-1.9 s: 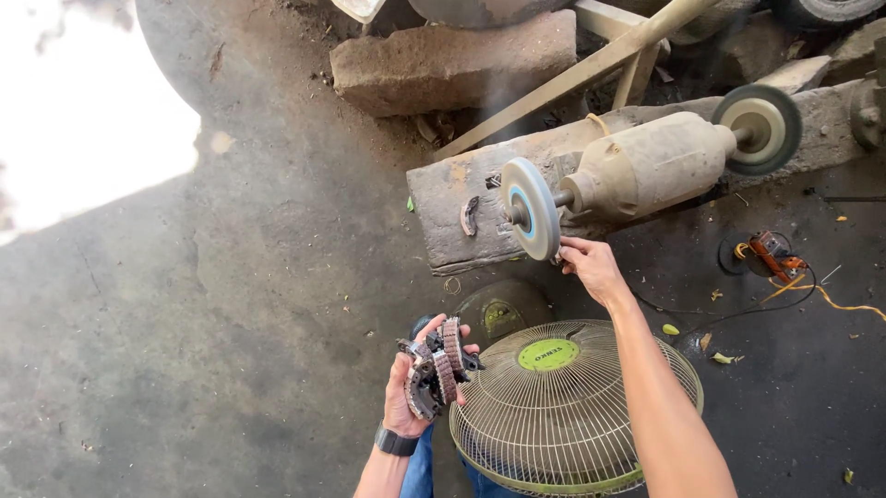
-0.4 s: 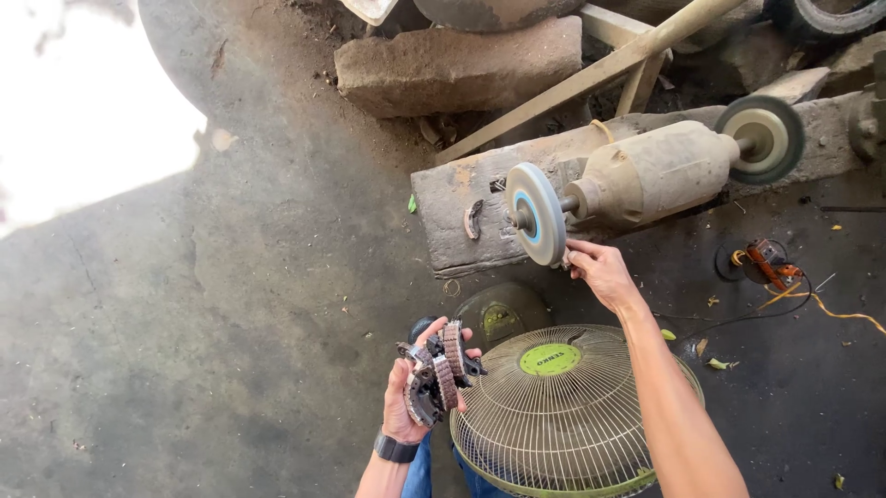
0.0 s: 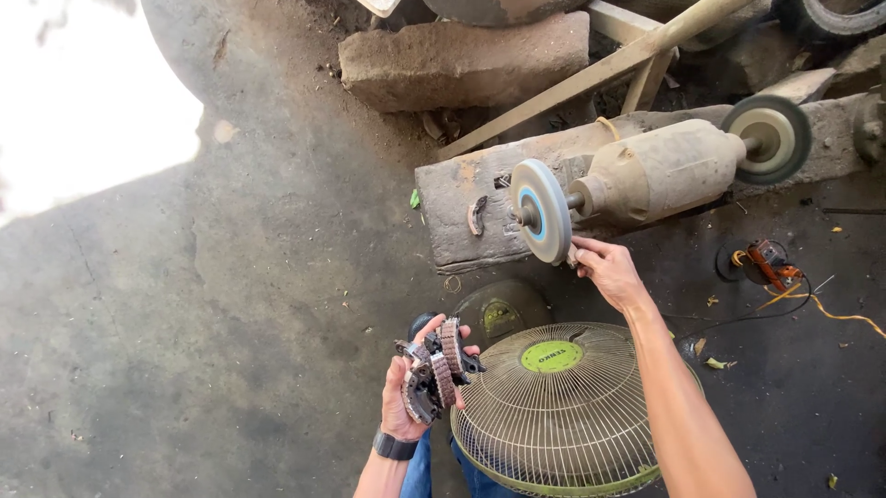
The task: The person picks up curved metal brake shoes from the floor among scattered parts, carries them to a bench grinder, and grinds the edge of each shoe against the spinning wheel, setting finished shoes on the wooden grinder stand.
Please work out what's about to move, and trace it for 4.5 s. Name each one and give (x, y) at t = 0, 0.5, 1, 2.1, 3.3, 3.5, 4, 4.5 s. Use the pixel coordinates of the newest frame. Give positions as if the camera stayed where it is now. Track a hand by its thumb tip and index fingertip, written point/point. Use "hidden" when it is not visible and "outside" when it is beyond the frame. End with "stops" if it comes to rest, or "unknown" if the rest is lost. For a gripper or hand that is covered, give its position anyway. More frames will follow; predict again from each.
bunch of curved brake shoes: (435, 369) (464, 360) (460, 363) (455, 365) (459, 372) (459, 371) (462, 369) (467, 371)
curved metal brake shoe: (573, 255) (592, 342) (570, 309) (573, 260) (582, 262) (581, 261) (583, 262) (591, 263)
left hand: (394, 356)/(441, 315) (430, 343)/(470, 306) (425, 347)/(464, 310) (419, 349)/(461, 310) (422, 356)/(464, 316) (421, 356)/(462, 316) (423, 356)/(465, 313) (430, 357)/(472, 315)
right hand: (576, 253)/(565, 241) (613, 353)/(589, 324) (590, 317)/(575, 313) (573, 247)/(563, 243) (575, 240)/(565, 239) (578, 244)/(569, 240) (581, 249)/(572, 242) (596, 256)/(586, 247)

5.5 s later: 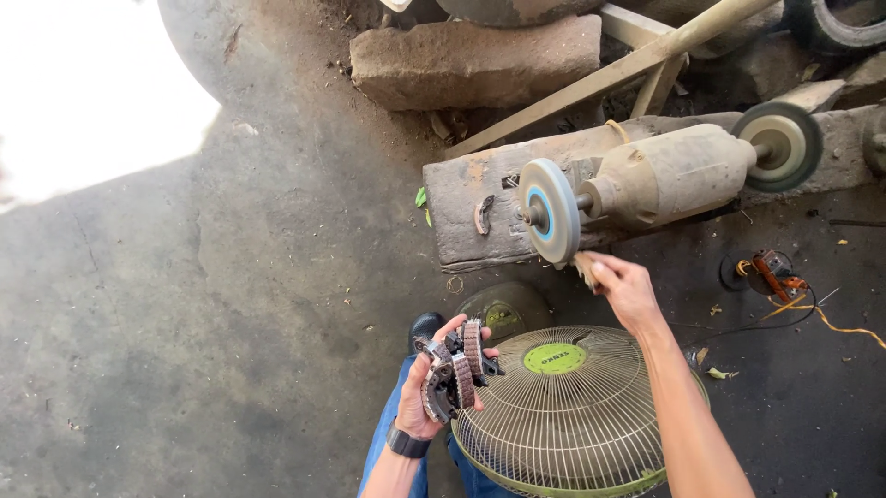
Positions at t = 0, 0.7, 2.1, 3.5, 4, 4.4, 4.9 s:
curved metal brake shoe: (587, 271) (628, 340) (585, 321) (573, 255) (582, 257) (584, 276) (585, 256)
right hand: (595, 265)/(583, 256) (630, 356)/(631, 323) (598, 330)/(581, 316) (571, 238)/(562, 234) (584, 247)/(574, 239) (597, 268)/(580, 259) (588, 247)/(577, 238)

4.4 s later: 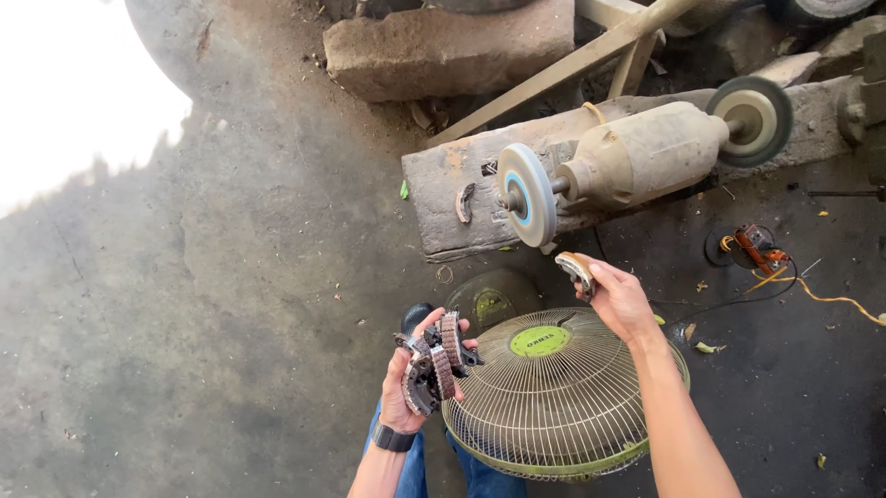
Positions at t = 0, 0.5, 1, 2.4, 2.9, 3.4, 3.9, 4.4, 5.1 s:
bunch of curved brake shoes: (435, 364) (440, 362) (434, 367) (496, 343) (472, 351) (459, 364) (463, 365) (459, 368) (455, 364)
curved metal brake shoe: (577, 274) (579, 254) (575, 298) (481, 219) stops
curved metal brake shoe: hidden hidden hidden (514, 360) (573, 259) (580, 252) (581, 247) (584, 248) (578, 241)
left hand: (398, 350)/(441, 309) (403, 348)/(446, 309) (396, 354)/(439, 311) (470, 310)/(502, 289) (447, 326)/(471, 300) (430, 343)/(457, 312) (431, 347)/(459, 313) (429, 349)/(456, 314) (442, 356)/(449, 313)
right hand: (591, 265)/(574, 255) (583, 243)/(571, 234) (591, 282)/(564, 273) (527, 386)/(524, 355) (583, 262)/(577, 247) (578, 241)/(571, 232) (577, 232)/(570, 228) (587, 243)/(581, 232) (581, 230)/(574, 223)

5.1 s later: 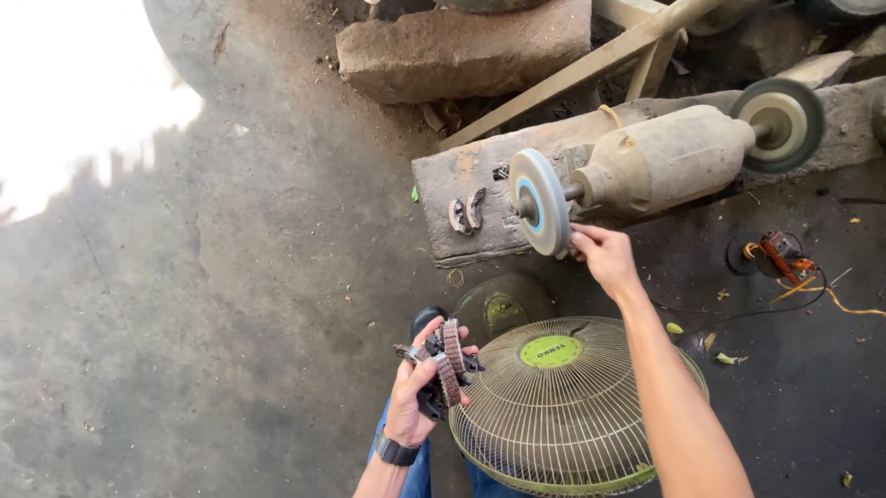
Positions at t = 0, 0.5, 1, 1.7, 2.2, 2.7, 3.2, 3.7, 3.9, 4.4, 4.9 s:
curved metal brake shoe: (573, 246) (587, 254) (580, 269) (586, 263) (601, 355) (580, 323) (593, 316) (586, 299) (579, 266) stops
left hand: (429, 359)/(440, 317) (428, 358)/(439, 315) (428, 361)/(440, 317) (425, 361)/(438, 318) (439, 354)/(452, 312) (445, 357)/(458, 316) (441, 356)/(453, 316) (444, 356)/(455, 316) (445, 357)/(457, 317) (432, 357)/(444, 316) (433, 360)/(445, 318)
right hand: (576, 235)/(570, 228) (588, 245)/(582, 235) (592, 267)/(580, 256) (595, 259)/(583, 249) (634, 364)/(610, 329) (615, 311)/(585, 302) (615, 324)/(593, 304) (606, 300)/(589, 285) (586, 266)/(586, 252) (575, 244)/(568, 243) (579, 242)/(573, 236)

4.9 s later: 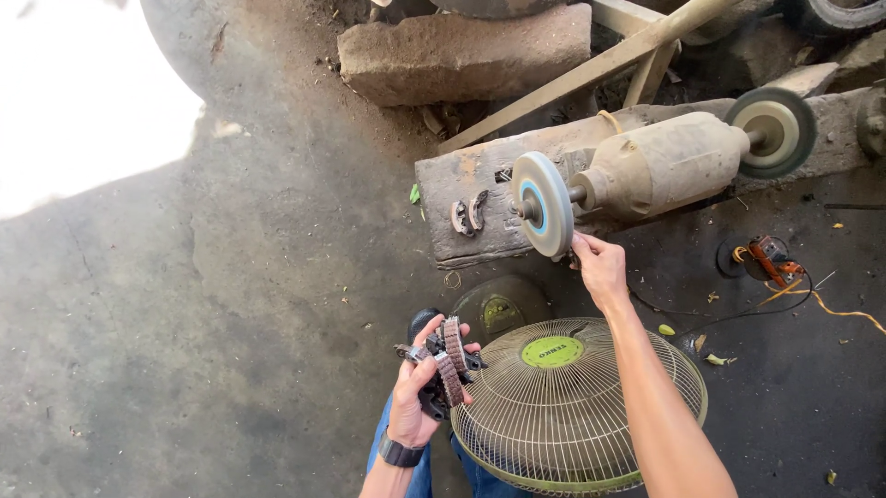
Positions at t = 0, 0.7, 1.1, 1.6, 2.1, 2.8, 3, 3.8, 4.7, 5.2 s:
bunch of curved brake shoes: (443, 365) (439, 366) (448, 367) (445, 369) (447, 365) (450, 364) (444, 365) (442, 367) (436, 360) (380, 380)
curved metal brake shoe: (574, 256) (576, 261) (580, 257) (583, 256) (572, 266) (573, 251) (574, 256) (573, 258) (565, 271) (439, 211)
left hand: (429, 359)/(440, 315) (424, 357)/(436, 314) (434, 358)/(445, 314) (429, 360)/(440, 317) (431, 357)/(442, 313) (433, 357)/(445, 312) (430, 358)/(442, 312) (426, 359)/(438, 315) (421, 353)/(431, 308) (363, 377)/(373, 326)
right hand: (573, 236)/(567, 230) (583, 251)/(579, 240) (584, 245)/(578, 237) (579, 232)/(573, 231) (578, 253)/(574, 243) (569, 231)/(565, 223) (573, 232)/(570, 223) (575, 240)/(571, 229) (569, 265)/(563, 254) (437, 236)/(440, 213)

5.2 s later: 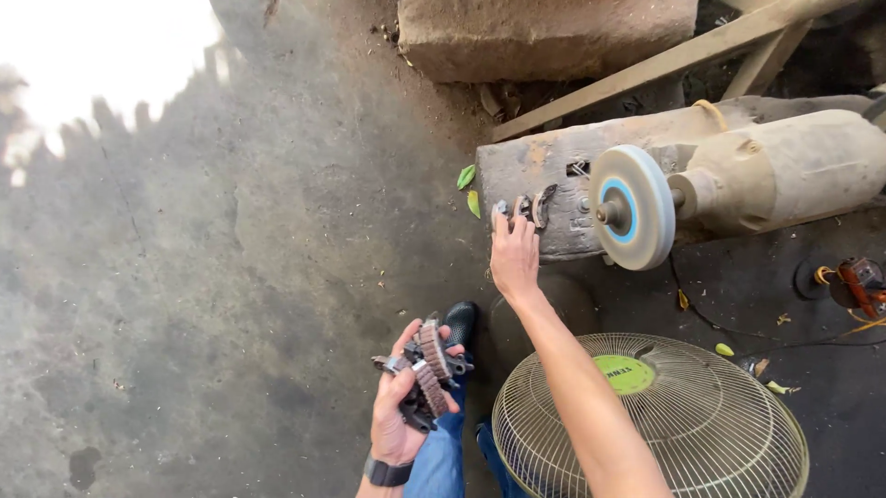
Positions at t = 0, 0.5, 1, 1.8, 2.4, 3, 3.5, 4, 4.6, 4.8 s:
bunch of curved brake shoes: (424, 373) (487, 359) (522, 347) (518, 349) (512, 351) (507, 351) (509, 346) (495, 356) (483, 372) (483, 372)
brake shoe with orange lining: hidden hidden hidden hidden hidden hidden (554, 383) (584, 388) (614, 296) (608, 253)
left hand: (410, 368)/(421, 319) (469, 354)/(487, 305) (505, 336)/(526, 297) (467, 326)/(526, 301) (490, 356)/(527, 309) (488, 347)/(531, 314) (492, 349)/(523, 313) (481, 375)/(506, 303) (466, 373)/(498, 334) (469, 374)/(498, 337)
right hand: (489, 240)/(495, 217) (529, 363)/(536, 348) (530, 378)/(545, 365) (542, 389)/(562, 358) (525, 369)/(534, 344) (527, 364)/(536, 335) (571, 395)/(582, 375) (596, 415)/(585, 387) (627, 300)/(620, 281) (612, 250)/(607, 240)

